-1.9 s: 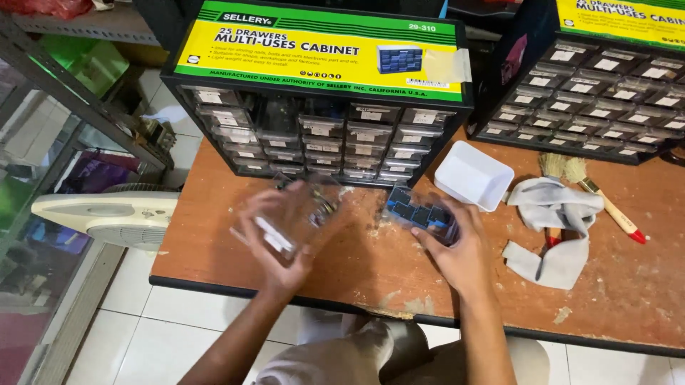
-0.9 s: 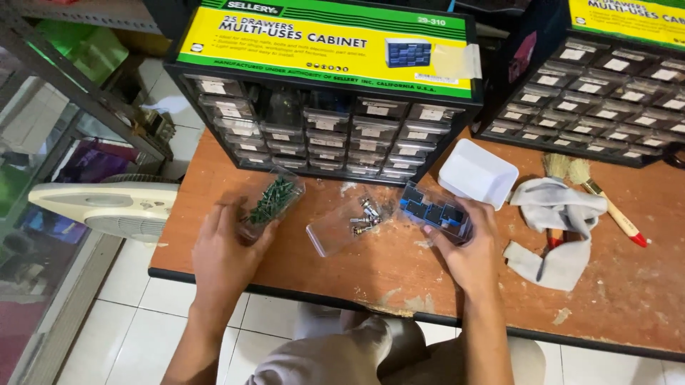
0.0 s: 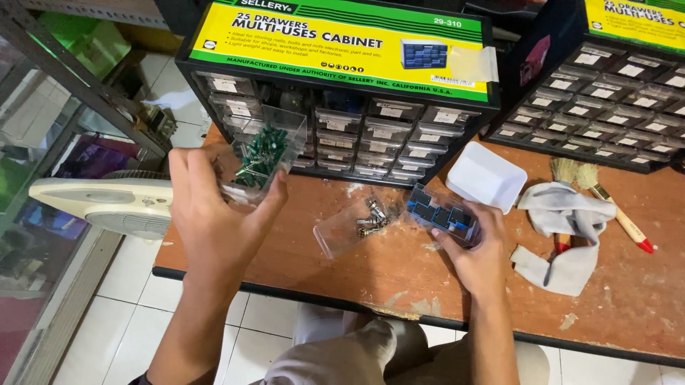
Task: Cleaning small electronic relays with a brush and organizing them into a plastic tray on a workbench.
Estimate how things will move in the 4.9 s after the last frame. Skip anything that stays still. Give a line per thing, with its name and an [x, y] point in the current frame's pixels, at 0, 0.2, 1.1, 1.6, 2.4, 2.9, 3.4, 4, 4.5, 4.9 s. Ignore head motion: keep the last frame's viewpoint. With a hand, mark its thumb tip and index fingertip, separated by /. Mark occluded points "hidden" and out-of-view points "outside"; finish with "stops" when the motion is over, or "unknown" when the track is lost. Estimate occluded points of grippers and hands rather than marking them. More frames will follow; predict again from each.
clear drawer of green components: [260, 157] [264, 152] [270, 144] [276, 145] [273, 144] [285, 121] [287, 108] stops
left hand: [281, 171]/[233, 168] [283, 167]/[237, 160] [296, 154]/[233, 142] [299, 154]/[242, 146] [295, 154]/[250, 136] [299, 154]/[240, 106] [329, 153]/[319, 129] [413, 131]/[364, 102] [395, 151]/[374, 105] [368, 147]/[348, 123]

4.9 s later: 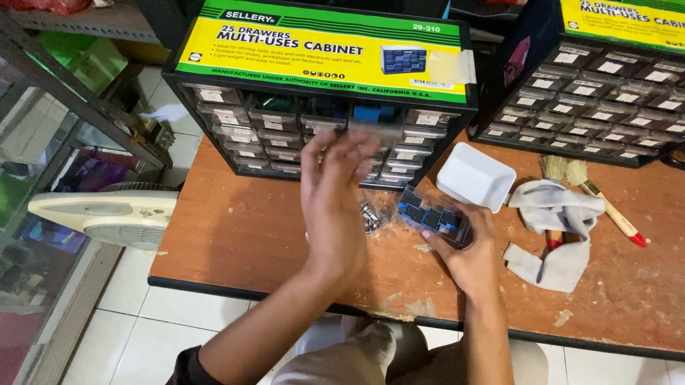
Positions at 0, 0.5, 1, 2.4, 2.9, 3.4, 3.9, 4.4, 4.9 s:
clear drawer of metal connectors: [369, 219] [369, 219] [369, 219] [369, 219] [360, 229] [297, 191] [258, 165] [248, 147] [252, 142]
clear plastic relay drawer: [433, 217] [435, 220] [436, 218] [469, 227] [453, 215] [450, 213] stops
clear plastic relay drawer: [375, 123] [373, 144] [372, 155] [426, 262] [420, 263] stops
bunch of blue and black relays: [429, 214] [432, 217] [433, 216] [465, 224] [448, 210] [445, 209] stops
left hand: [349, 153]/[332, 131] [417, 187]/[329, 135] [401, 179]/[340, 145] [416, 288]/[396, 252] [342, 256]/[319, 231] [290, 210]/[243, 191] [259, 187]/[207, 165] [252, 169]/[202, 152] [263, 153]/[200, 146]
right hand: [424, 236]/[454, 206] [427, 236]/[453, 204] [426, 236]/[452, 204] [467, 246]/[493, 214] [461, 248]/[485, 216] [460, 248]/[477, 218] stops

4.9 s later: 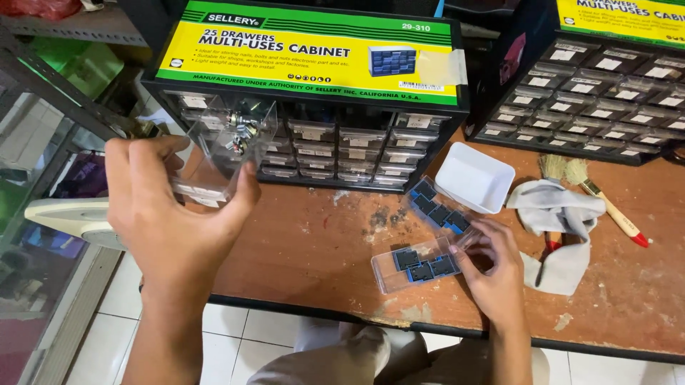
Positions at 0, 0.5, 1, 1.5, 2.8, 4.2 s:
clear drawer of metal connectors: [225, 150] [226, 146] [230, 142] [232, 143] [237, 148] [237, 142]
left hand: [246, 158]/[181, 153] [244, 156]/[181, 153] [257, 142]/[194, 142] [258, 141]/[191, 128] [264, 159]/[207, 142] [260, 144]/[209, 129]

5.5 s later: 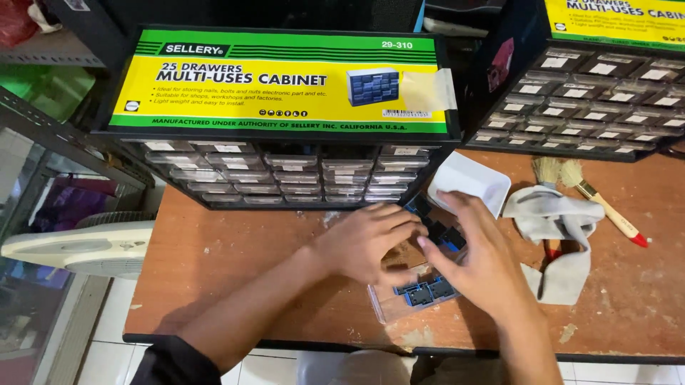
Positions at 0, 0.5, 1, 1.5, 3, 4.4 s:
clear plastic relay drawer: [439, 231] [453, 217] [460, 219] [460, 231] [500, 168] [512, 177]
clear plastic relay drawer: [412, 293] [414, 290] [417, 274] [421, 273] [435, 260] [435, 260]
light grey cloth: [553, 227] [553, 227] [553, 227] [553, 227] [553, 227] [542, 218]
bunch of blue and black relays: [439, 230] [445, 213] [453, 215] [455, 227] [498, 166] [498, 172]
left hand: [418, 276]/[424, 232] [403, 293]/[424, 239] [410, 267]/[417, 251] [407, 275]/[403, 250] [439, 287]/[451, 225] [424, 235]/[447, 227]
right hand: [421, 244]/[436, 193] [461, 266]/[469, 229] [463, 274]/[471, 233] [459, 268]/[472, 229] [465, 190]/[472, 161] [525, 173]/[526, 174]

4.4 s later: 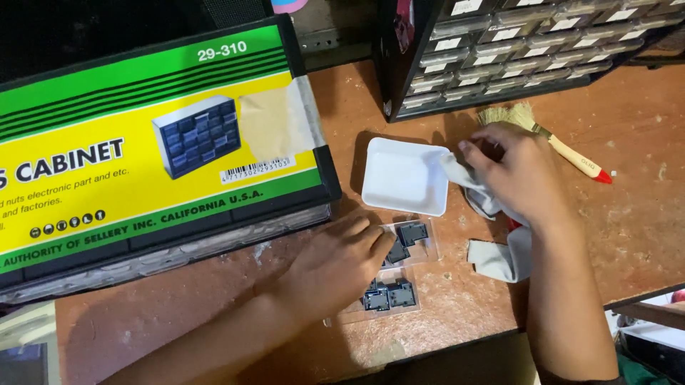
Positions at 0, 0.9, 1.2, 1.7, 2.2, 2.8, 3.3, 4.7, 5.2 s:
light grey cloth: [490, 200] [501, 210] stops
brush with orange red-tipped handle: [503, 166] [530, 107] [524, 105] [513, 84] [481, 127] [498, 126] [501, 128] [454, 146] [533, 146]
small blue and black relay: hidden hidden hidden hidden [428, 236] [413, 170] [404, 181] [402, 262] [387, 190]
left hand: [366, 251]/[388, 236] [389, 253]/[425, 228] [391, 248]/[426, 219] [394, 255]/[430, 220] [424, 250]/[430, 225] [414, 202]/[408, 152] [417, 205]/[402, 162] [411, 284]/[414, 239] [397, 206]/[390, 171]
right hand: [465, 145]/[467, 143] [521, 129]/[523, 101] [521, 122]/[517, 118] [525, 121]/[503, 89] [517, 164]/[496, 126] [542, 124]/[544, 114] [497, 136]/[483, 122] [431, 157]/[428, 152] [518, 158]/[509, 139]

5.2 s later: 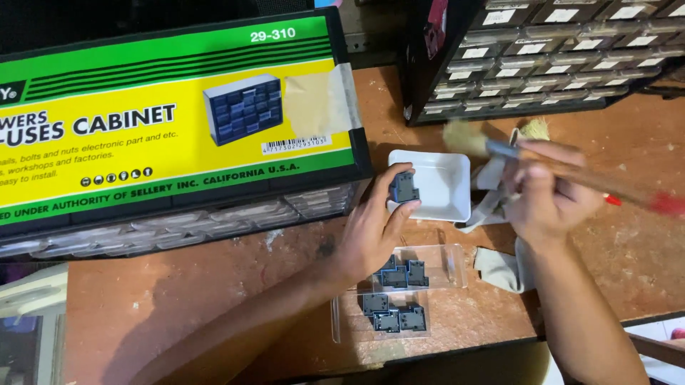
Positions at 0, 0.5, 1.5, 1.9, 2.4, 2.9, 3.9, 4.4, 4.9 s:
clear plastic relay drawer: [418, 268] [418, 268] [418, 268] [418, 268] [418, 268] [430, 263] [429, 222] [506, 169] [427, 176]
brush with orange red-tipped handle: [546, 164] [515, 187] [522, 149] [468, 162] [482, 163] [490, 247] [470, 252] [595, 171] [487, 161]
small blue and black relay: [404, 188] [407, 189] [408, 185] [392, 235] [389, 247] [382, 237] [396, 230] [399, 243] [409, 253]
bunch of blue and black relays: [401, 274] [401, 274] [401, 274] [401, 274] [401, 274] [405, 267] [419, 220] [440, 264] [440, 264]
left hand: [413, 204]/[408, 170] [406, 213]/[411, 170] [414, 202]/[407, 167] [397, 254]/[399, 214] [379, 269]/[401, 232] [368, 245]/[387, 215] [383, 246]/[406, 212] [385, 256]/[412, 229] [410, 280]/[424, 237]
right hand: [536, 166]/[527, 149] [490, 197]/[478, 186] [508, 151]/[506, 123] [444, 199]/[448, 166] [456, 194]/[455, 168] [455, 297]/[468, 251] [469, 266]/[468, 277] [514, 201]/[576, 168] [445, 200]/[468, 168]

